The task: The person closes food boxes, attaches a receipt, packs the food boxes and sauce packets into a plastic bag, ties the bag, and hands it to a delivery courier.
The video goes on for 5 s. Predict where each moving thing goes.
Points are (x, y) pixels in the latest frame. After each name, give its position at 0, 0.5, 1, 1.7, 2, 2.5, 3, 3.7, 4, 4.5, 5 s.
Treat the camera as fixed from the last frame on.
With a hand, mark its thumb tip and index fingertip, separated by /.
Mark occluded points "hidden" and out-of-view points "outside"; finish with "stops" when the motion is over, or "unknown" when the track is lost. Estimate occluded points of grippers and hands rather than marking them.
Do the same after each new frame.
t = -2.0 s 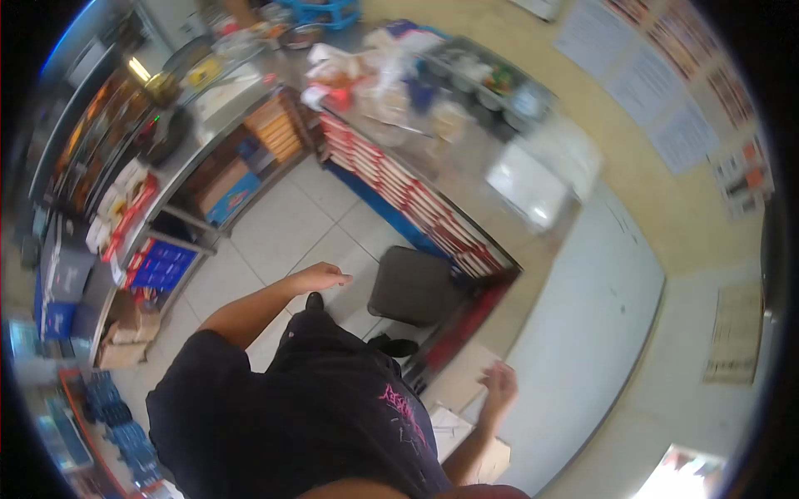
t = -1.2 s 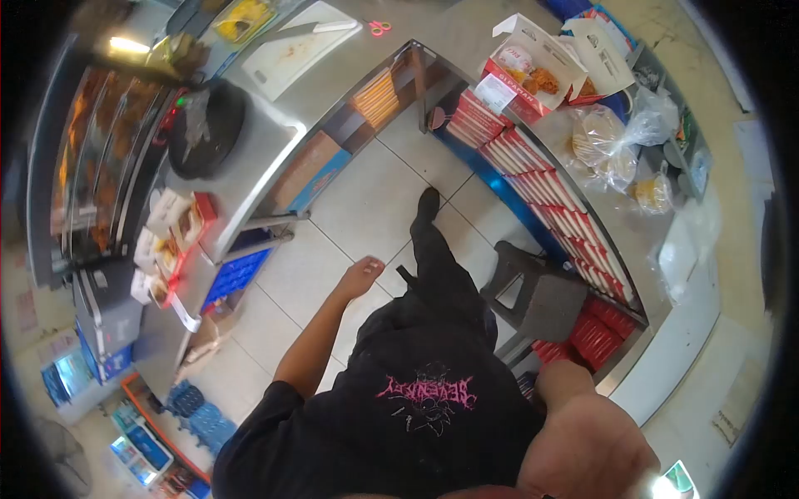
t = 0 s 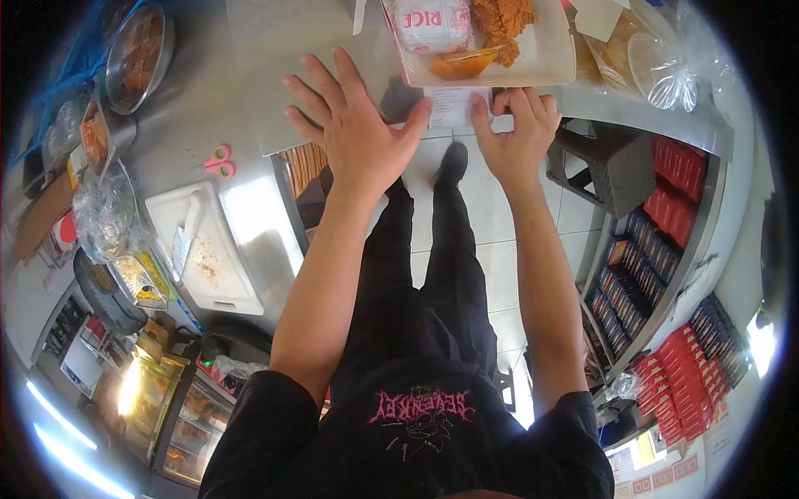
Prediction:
right hand: (476, 99)/(498, 114) (476, 99)/(498, 115) (475, 98)/(498, 116) (480, 102)/(502, 117) (482, 100)/(508, 118) (479, 99)/(505, 119) (481, 101)/(500, 117) (489, 110)/(502, 121) stops

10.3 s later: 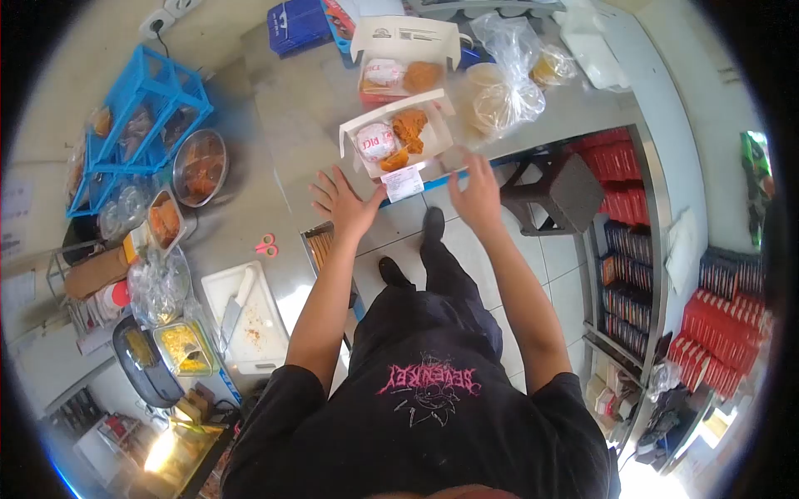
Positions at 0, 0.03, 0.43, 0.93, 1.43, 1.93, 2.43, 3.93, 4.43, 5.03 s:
white and red cardboard food box: (402, 65) (402, 65) (402, 65) (402, 65) (402, 65) (402, 65) (402, 65) (382, 76) (379, 82) (374, 72)
left hand: (379, 189)/(325, 167) (376, 186)/(323, 166) (353, 160)/(354, 131) (365, 157)/(354, 134) (363, 159)/(359, 128) (362, 147)/(357, 122) (374, 154)/(359, 127) (342, 80)/(347, 62) (337, 87)/(338, 65) (349, 90)/(349, 73)
right hand: (453, 175)/(458, 140) (457, 168)/(464, 133) (454, 124)/(447, 107) (454, 129)/(445, 105) (456, 141)/(449, 103) (449, 148)/(450, 110) (440, 141)/(449, 109) (425, 85)/(427, 58) (417, 88)/(421, 60) (404, 93)/(402, 68)

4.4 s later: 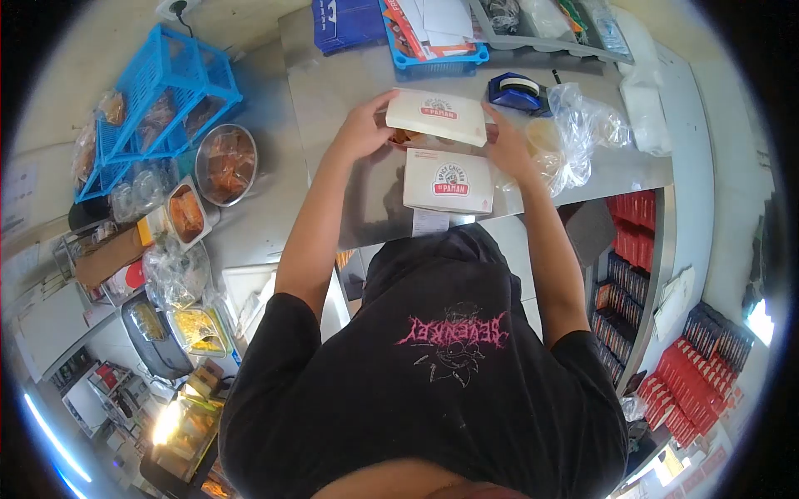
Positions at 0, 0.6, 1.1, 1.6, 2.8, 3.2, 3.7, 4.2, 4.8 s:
white and red cardboard food box: (448, 182) (448, 182) (448, 182) (448, 182) hidden hidden hidden (492, 218) (636, 239)
white and red cardboard food box: (436, 120) (432, 109) (431, 102) (433, 107) (451, 180) (449, 183) (447, 191) (501, 250) (676, 270)
white paper receipt: (431, 222) (431, 222) (431, 222) (431, 222) (428, 224) (432, 243) (340, 184) (423, 186) (679, 227)
left hand: (393, 122)/(396, 95) (406, 131)/(408, 110) (398, 124)/(404, 112) (405, 128)/(400, 111) (433, 229)/(401, 228) (432, 249)/(423, 254) (358, 201)/(372, 184) (463, 226)/(465, 202) (686, 246)/(684, 240)
right hand: (476, 140)/(485, 106) (461, 143)/(465, 113) (464, 130)/(459, 110) (459, 138)/(457, 114) (480, 197)/(493, 161) (482, 199)/(487, 162) (479, 202)/(490, 158) (536, 271)/(543, 219) (683, 289)/(680, 282)

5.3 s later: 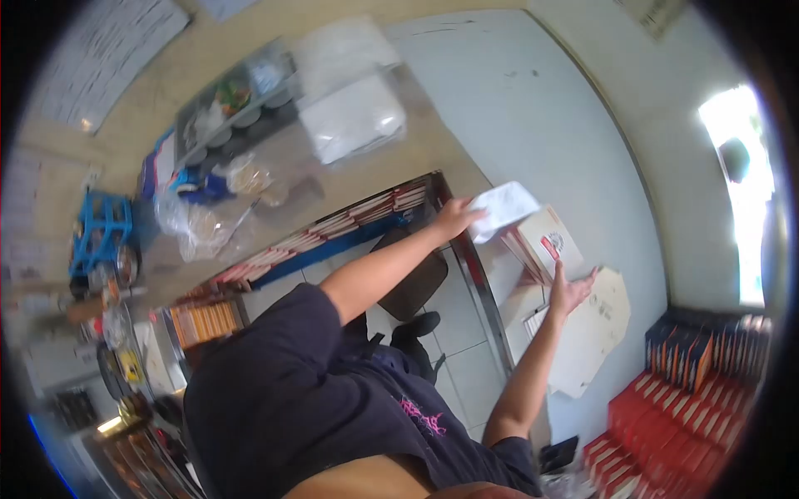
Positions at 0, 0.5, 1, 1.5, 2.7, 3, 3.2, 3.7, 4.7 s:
white paper receipt: (502, 210) (297, 247) (313, 252) (397, 300) (408, 268) (460, 295) (473, 288) (368, 271) (217, 254)
clear plastic bag: hidden hidden (311, 113) (444, 220) (537, 340) (572, 337) (571, 324) hidden hidden
left hand: (484, 213)/(483, 207) (301, 256)/(299, 257) (316, 262)/(314, 262) (380, 271)/(405, 271) (403, 265)/(407, 257) (444, 305)/(459, 290) (465, 303)/(471, 293) (364, 303)/(367, 290) (223, 260)/(226, 249)
right hand: (559, 255)/(573, 256) (343, 133)/(345, 112) (351, 126)/(355, 124) (430, 284)/(437, 270) (575, 329)/(572, 325) (617, 319)/(613, 313) (617, 291)/(619, 283) (381, 242)/(379, 238) (195, 177)/(202, 181)

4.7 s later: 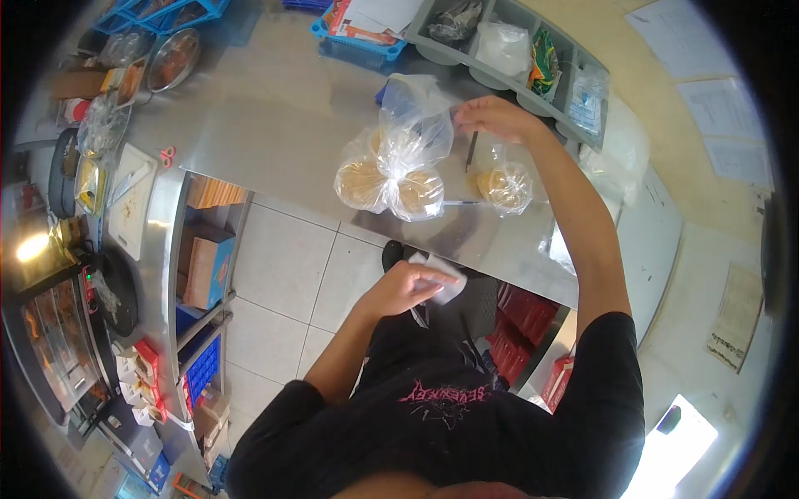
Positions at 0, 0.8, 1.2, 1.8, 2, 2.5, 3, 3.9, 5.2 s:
white paper receipt: (441, 279) (485, 235) (504, 277) (586, 440) (581, 453) (569, 412) (558, 399) (563, 393) (580, 391)
left hand: (441, 290)/(454, 281) (486, 239)/(499, 227) (506, 289)/(518, 274) (583, 442)/(587, 439) (579, 456)/(582, 454) (563, 415)/(565, 411) (551, 403)/(553, 397) (558, 384)/(558, 383) (589, 388)/(576, 378)
right hand: (458, 113)/(451, 120) (473, 145)/(477, 141) (575, 163)/(568, 157) (597, 437)/(598, 431) (590, 449)/(592, 444) (580, 410)/(589, 401) (577, 396)/(585, 388) (576, 407)/(580, 391) (589, 402)/(581, 385)

